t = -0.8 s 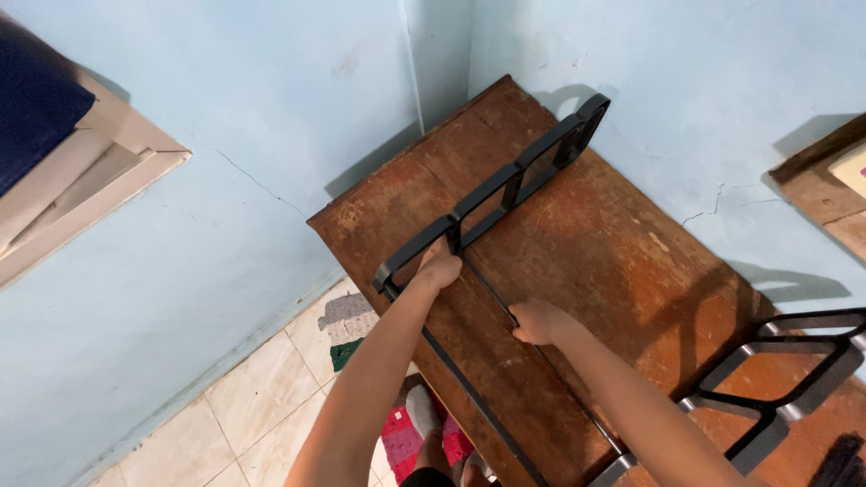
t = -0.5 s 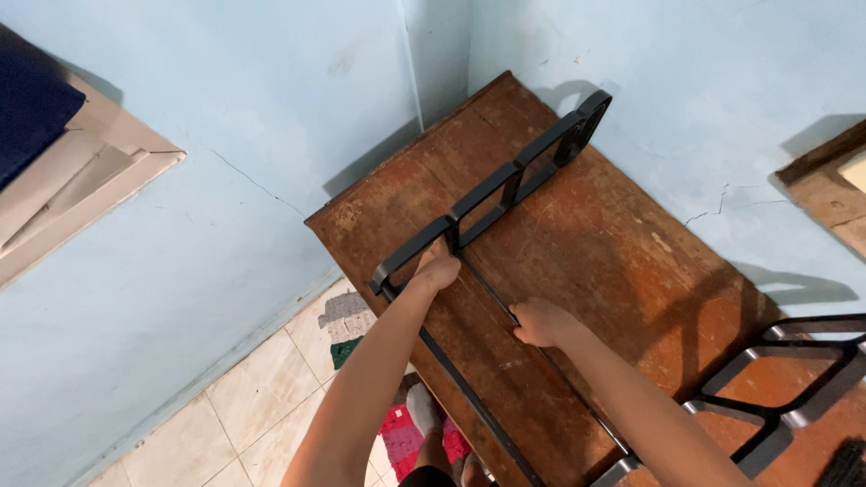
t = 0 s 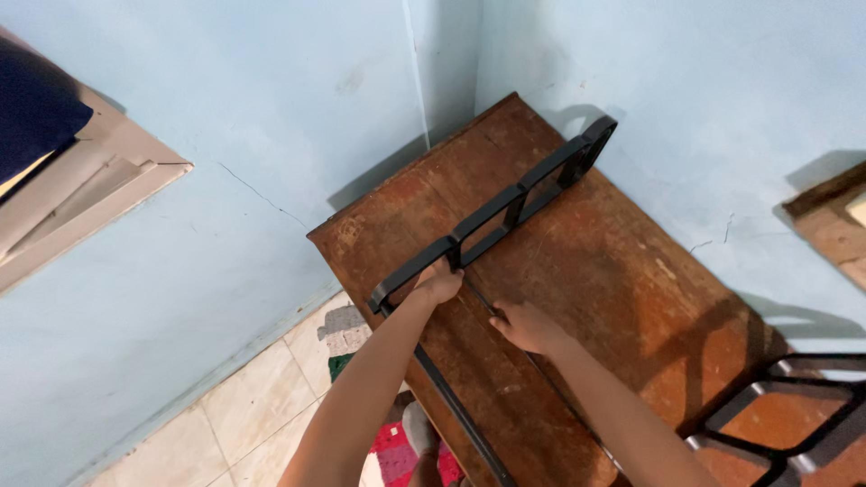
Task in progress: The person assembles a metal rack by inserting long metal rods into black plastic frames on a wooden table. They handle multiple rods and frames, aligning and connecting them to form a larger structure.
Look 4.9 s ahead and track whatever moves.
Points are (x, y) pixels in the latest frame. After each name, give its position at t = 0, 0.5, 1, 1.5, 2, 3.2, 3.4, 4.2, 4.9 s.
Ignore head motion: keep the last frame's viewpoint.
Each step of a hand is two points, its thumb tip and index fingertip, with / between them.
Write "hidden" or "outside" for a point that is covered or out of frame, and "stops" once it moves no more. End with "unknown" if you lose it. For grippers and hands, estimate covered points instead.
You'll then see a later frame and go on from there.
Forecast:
left hand: (461, 270)/(444, 247) (465, 265)/(456, 263) (457, 267)/(451, 261) (459, 269)/(450, 255) (466, 266)/(451, 256) (466, 266)/(458, 271) (465, 265)/(456, 265) (461, 268)/(449, 258) (456, 272)/(445, 263)
right hand: (491, 319)/(495, 307) (481, 291)/(479, 299) (477, 292)/(477, 285) (475, 286)/(475, 303) (475, 291)/(472, 299) (478, 286)/(473, 303) (477, 285)/(473, 304) (476, 288)/(472, 306) (471, 292)/(470, 289)

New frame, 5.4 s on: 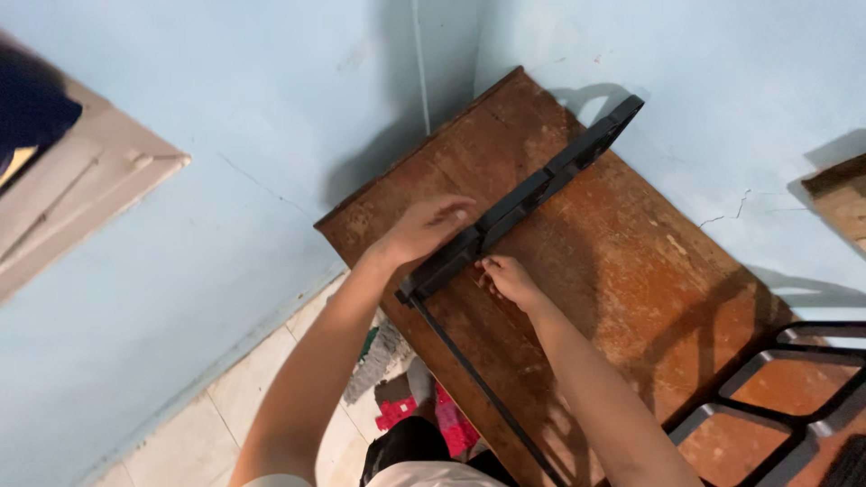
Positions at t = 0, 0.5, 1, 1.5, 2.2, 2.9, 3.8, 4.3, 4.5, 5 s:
thin black metal rod: (555, 340) (555, 345) (548, 349) (556, 349) (563, 374) stops
black plastic rack side frame: (769, 413) (769, 413) (769, 413) (769, 413) (769, 413) (769, 413) (769, 413) (769, 413) (769, 413) outside
left hand: (465, 217)/(475, 203) (482, 229)/(487, 241) (461, 224)/(457, 233) (461, 235)/(460, 245) (569, 302)/(576, 304) (582, 441)/(592, 423) (513, 431)/(511, 407) (467, 410)/(477, 393) (488, 445)/(499, 429) (574, 459)/(559, 432)
right hand: (487, 259)/(479, 267) (476, 261)/(474, 272) (478, 263)/(475, 265) (480, 265)/(477, 269) (571, 340)/(575, 323) (689, 429)/(693, 410) (628, 420)/(616, 406) (662, 446)/(657, 432) (652, 466)/(645, 460) (561, 387)/(555, 376)

